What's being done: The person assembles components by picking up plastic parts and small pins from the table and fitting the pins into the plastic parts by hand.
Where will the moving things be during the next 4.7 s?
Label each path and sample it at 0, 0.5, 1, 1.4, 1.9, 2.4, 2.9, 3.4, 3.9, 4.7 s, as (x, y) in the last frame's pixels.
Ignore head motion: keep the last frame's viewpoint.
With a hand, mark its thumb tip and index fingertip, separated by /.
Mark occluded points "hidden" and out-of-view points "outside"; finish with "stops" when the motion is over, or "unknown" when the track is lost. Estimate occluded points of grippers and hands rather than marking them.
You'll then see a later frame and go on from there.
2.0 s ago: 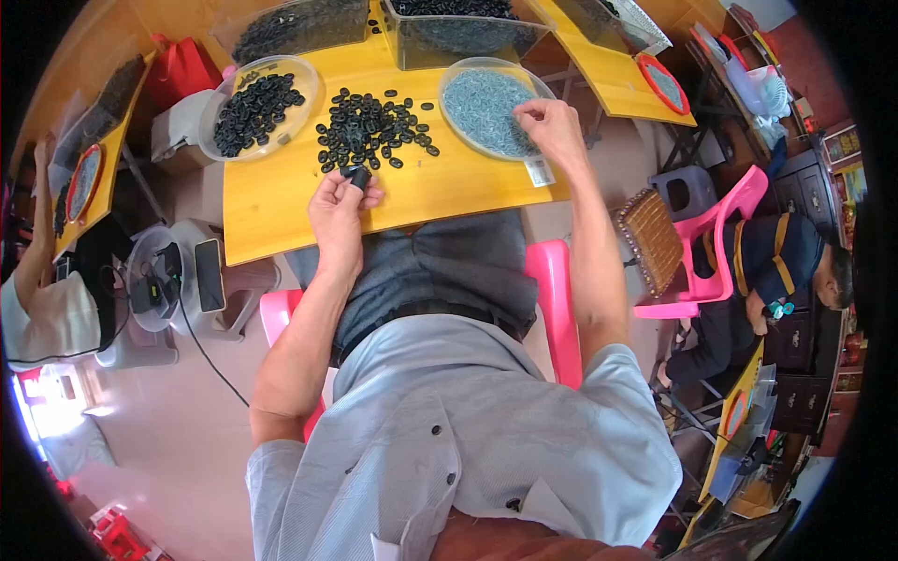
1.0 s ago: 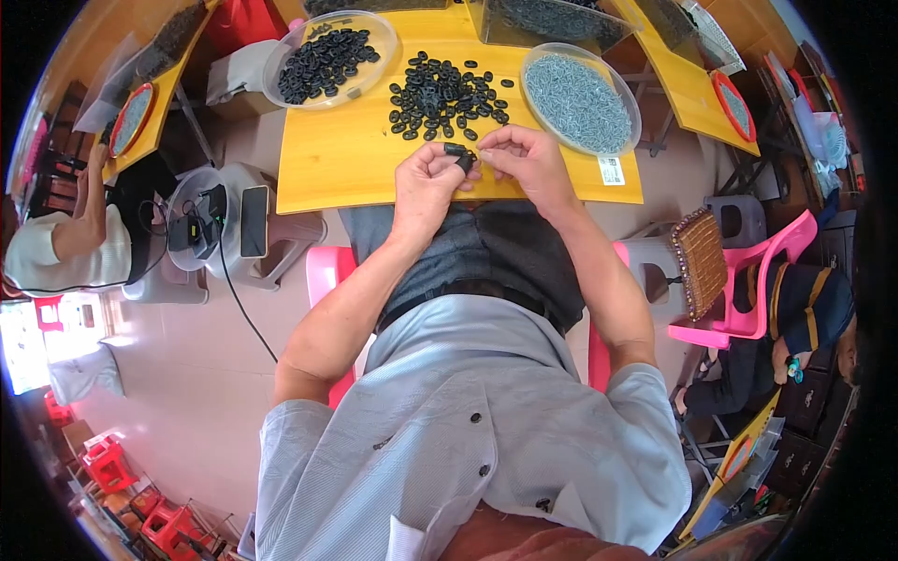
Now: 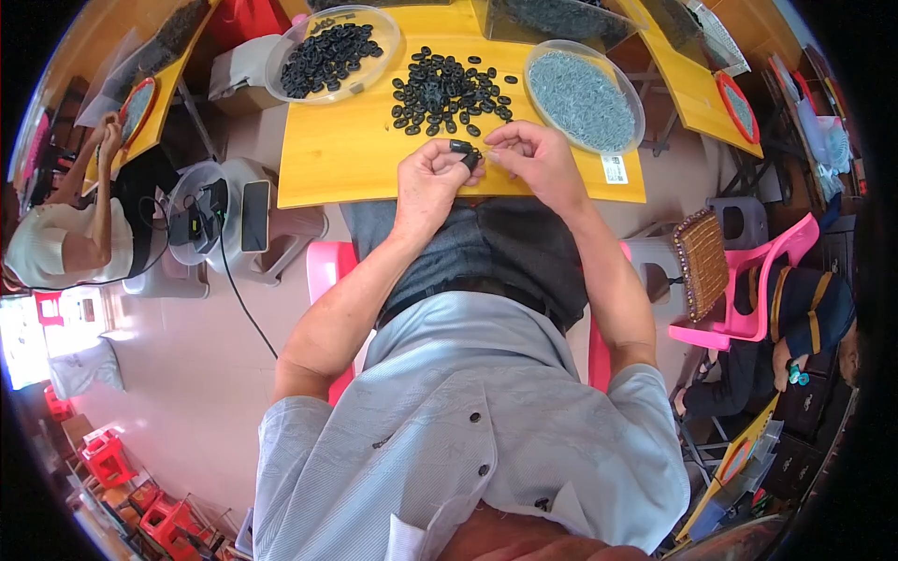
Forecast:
black oval plastic shell: (473, 130) (473, 130) (473, 130) (473, 127) (483, 134) (482, 141) (475, 146) (475, 152) (487, 162) (482, 162)
small black plastic insert: (476, 154) (475, 153) (421, 116) (429, 121) (453, 137) (467, 149) (469, 152) (470, 157) (486, 165) (481, 165)
left hand: (471, 158)/(469, 152) (467, 163)/(470, 153) (417, 123)/(416, 116) (418, 124)/(416, 117) (445, 142)/(445, 135) (461, 154)/(460, 146) (462, 157)/(462, 146) (465, 162)/(464, 153) (471, 173)/(475, 154) (471, 175)/(472, 154)
right hand: (495, 154)/(491, 145) (491, 150)/(489, 147) (513, 131)/(513, 125) (480, 129)/(485, 124) (495, 130)/(484, 135) (495, 139)/(484, 139) (488, 145)/(479, 146) (485, 149)/(480, 153) (494, 159)/(494, 167) (492, 154)/(494, 167)

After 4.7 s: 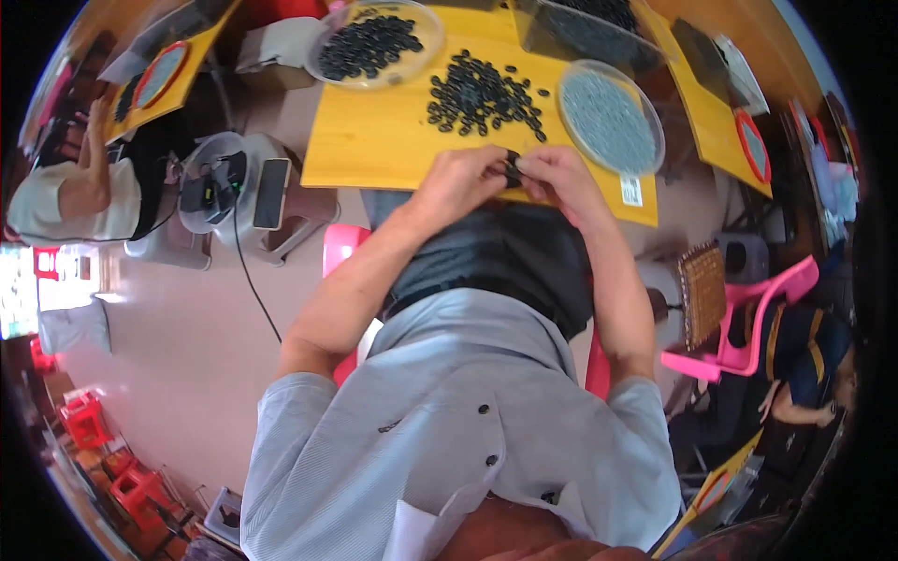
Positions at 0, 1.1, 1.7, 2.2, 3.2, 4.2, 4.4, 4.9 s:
left hand: (500, 180)/(503, 159) (507, 182)/(502, 168) (516, 217)/(513, 207) (514, 215)/(513, 207) (495, 146)/(505, 151) (495, 159)/(500, 160) (483, 150)/(481, 150) (474, 141)/(471, 131)
right hand: (523, 162)/(522, 175) (533, 161)/(534, 169) (540, 124)/(534, 121) (542, 134)/(538, 132) (527, 145)/(528, 137) (513, 154)/(508, 144) (525, 146)/(523, 139) (536, 143)/(538, 140)

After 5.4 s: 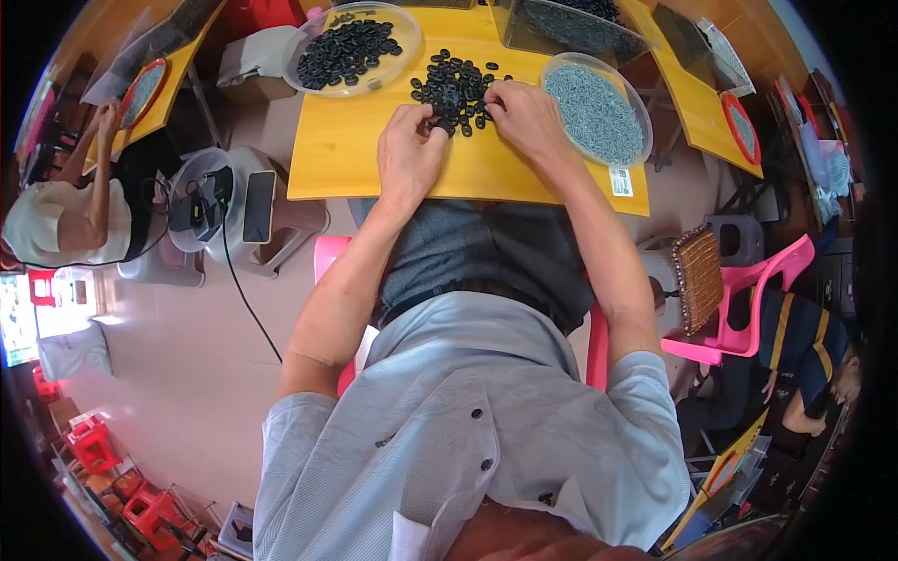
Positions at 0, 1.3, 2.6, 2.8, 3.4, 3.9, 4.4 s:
left hand: (438, 128)/(433, 113) (475, 152)/(481, 152) (477, 150)/(480, 141) (476, 151)/(479, 142) (478, 153)/(481, 143) stops
right hand: (496, 102)/(497, 99) (502, 177)/(502, 168) (504, 151)/(501, 144) stops

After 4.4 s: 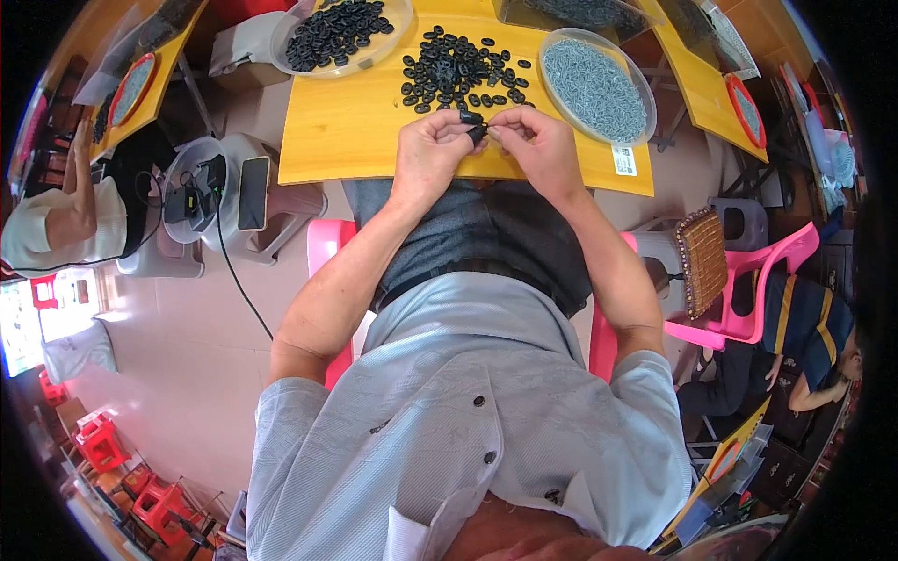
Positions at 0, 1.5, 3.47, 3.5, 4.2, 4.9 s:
black oval plastic shell: (485, 100) (490, 132) (495, 126) (495, 126) (494, 122) (493, 119)
left hand: (472, 136)/(479, 123) (459, 120)/(462, 112) (466, 129)/(468, 115) (467, 131)/(469, 116) (474, 130)/(481, 122) (464, 126)/(468, 115)

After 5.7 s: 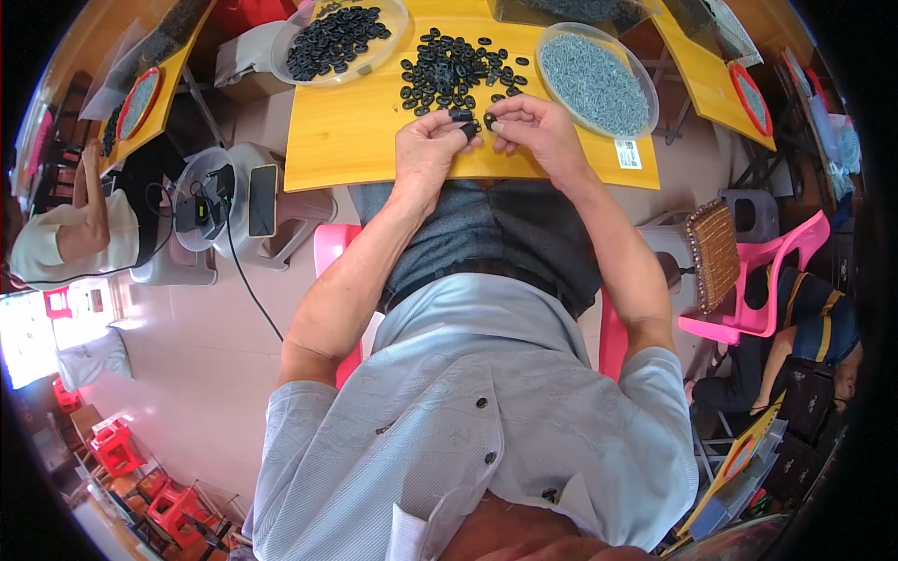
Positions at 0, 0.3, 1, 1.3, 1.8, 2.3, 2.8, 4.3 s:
black oval plastic shell: (490, 121) (489, 119) (485, 120) (485, 120) (491, 126) (496, 142) (499, 148) (496, 75)
small black plastic insert: (476, 126) (477, 127) (479, 127) (477, 126) (488, 133) (495, 146) (498, 151) hidden
left hand: (467, 130)/(471, 119) (468, 130)/(472, 120) (469, 131)/(473, 120) (469, 129)/(473, 119) (477, 136)/(482, 122) (488, 156)/(488, 133) (488, 158)/(486, 142) (498, 176)/(499, 167)
right hand: (499, 123)/(490, 114) (498, 123)/(492, 114) (496, 125)/(488, 115) (496, 125)/(488, 115) (503, 125)/(497, 114) (503, 140)/(508, 130) (500, 145)/(506, 139) (504, 76)/(501, 70)

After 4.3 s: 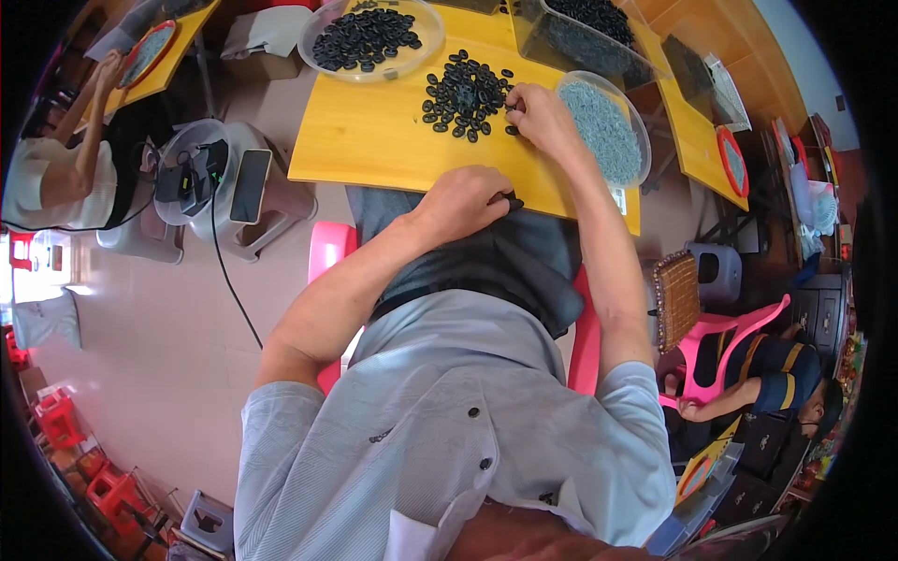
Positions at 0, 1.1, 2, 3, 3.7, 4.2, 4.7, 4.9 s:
small black plastic insert: hidden (508, 179) (505, 168) (490, 152) (493, 158) stops
left hand: (500, 202)/(502, 194) (496, 177)/(505, 168) (495, 169)/(503, 161) (481, 156)/(486, 143) (482, 165)/(489, 153) stops
right hand: (517, 110)/(516, 103) (519, 180)/(522, 178) (514, 175)/(513, 166) (525, 146)/(526, 142) (512, 161)/(515, 158) (509, 165)/(515, 160) (508, 167)/(510, 158) (511, 166)/(507, 158)

